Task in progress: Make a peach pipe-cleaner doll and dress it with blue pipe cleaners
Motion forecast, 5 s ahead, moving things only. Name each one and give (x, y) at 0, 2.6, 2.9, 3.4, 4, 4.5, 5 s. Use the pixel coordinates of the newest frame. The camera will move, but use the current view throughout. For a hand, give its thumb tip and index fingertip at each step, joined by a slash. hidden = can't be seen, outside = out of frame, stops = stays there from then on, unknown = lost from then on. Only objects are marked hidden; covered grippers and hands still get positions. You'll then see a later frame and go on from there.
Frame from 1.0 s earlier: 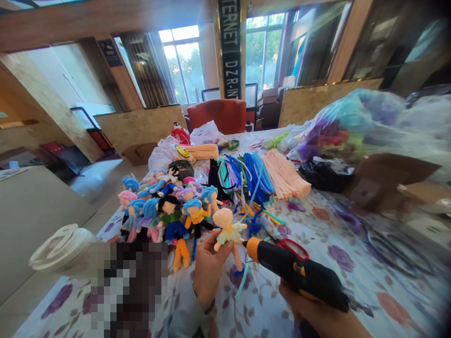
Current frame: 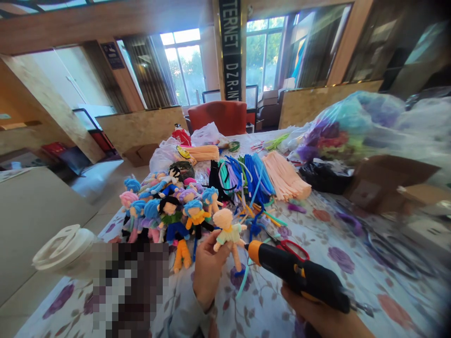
peach pipe-cleaner doll with pale green top: (229, 233) (208, 225) (209, 224) (211, 225) (216, 228) (227, 234) (229, 235)
black and orange hot glue gun: (302, 276) (337, 225) stops
short dark blue pipe-cleaner piece: (239, 274) (239, 274) (239, 274) (239, 275) (245, 240) stops
left hand: (232, 240)/(227, 232) (212, 231)/(210, 224) (214, 230)/(212, 225) (216, 232)/(215, 226) (221, 236)/(217, 229) (233, 240)/(229, 230) (236, 242)/(232, 229)

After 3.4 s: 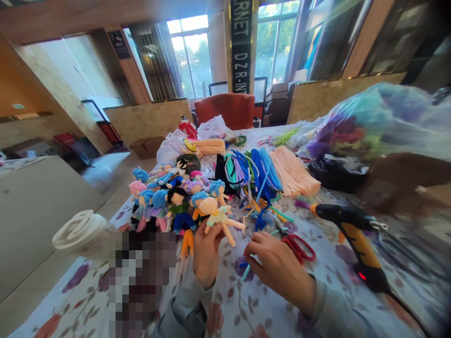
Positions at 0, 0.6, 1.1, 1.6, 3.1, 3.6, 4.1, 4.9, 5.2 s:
peach pipe-cleaner doll with pale green top: (217, 216) (222, 219) (234, 225) (236, 226) (232, 229) stops
short dark blue pipe-cleaner piece: (245, 265) (253, 232) (250, 231) (250, 231) (248, 233) (248, 235) stops
left hand: (222, 223)/(222, 218) (227, 227)/(224, 220) (239, 231)/(235, 221) (242, 233)/(238, 221) (240, 232)/(233, 223) (242, 234)/(232, 223) stops
right hand: (252, 254)/(251, 261) (260, 238)/(259, 243) (256, 233)/(257, 239) (254, 232)/(256, 239) (257, 236)/(258, 243) (257, 238)/(259, 242) (251, 238)/(258, 240) (253, 240)/(252, 245) (253, 241)/(252, 246)

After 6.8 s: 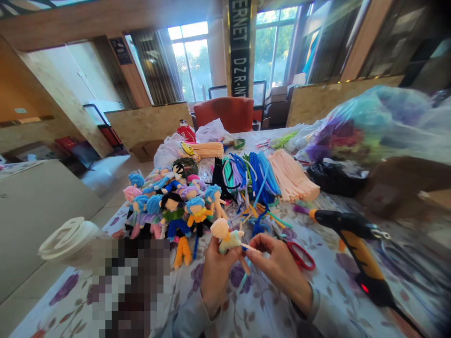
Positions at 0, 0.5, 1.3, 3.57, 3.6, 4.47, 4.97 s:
black and orange hot glue gun: (348, 231) (348, 231) (348, 231) hidden hidden hidden (317, 292)
left hand: (239, 245)/(234, 229) (238, 246)/(231, 229) (237, 246)/(231, 229) (240, 248)/(235, 240) (240, 248)/(235, 240) (240, 249)/(235, 237) (241, 248)/(235, 236)

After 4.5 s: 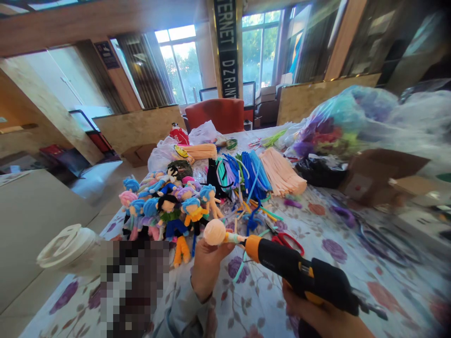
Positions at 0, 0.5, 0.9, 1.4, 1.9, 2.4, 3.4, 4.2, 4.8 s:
black and orange hot glue gun: hidden (303, 273) (304, 273) (306, 272) (306, 271) (308, 268) (304, 268) (309, 262) (303, 263)

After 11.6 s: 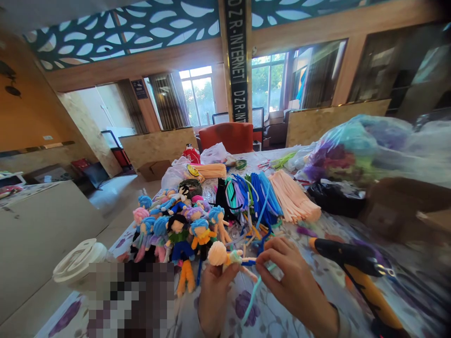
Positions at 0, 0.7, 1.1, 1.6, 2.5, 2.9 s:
short dark blue pipe-cleaner piece: (248, 264) (251, 268) (250, 268) (250, 268) (249, 276) (250, 277)
right hand: (259, 260)/(260, 269) (257, 264)/(259, 273) (256, 264)/(257, 275) (256, 267)/(255, 270) (262, 275)/(262, 287) (260, 276)/(263, 289)

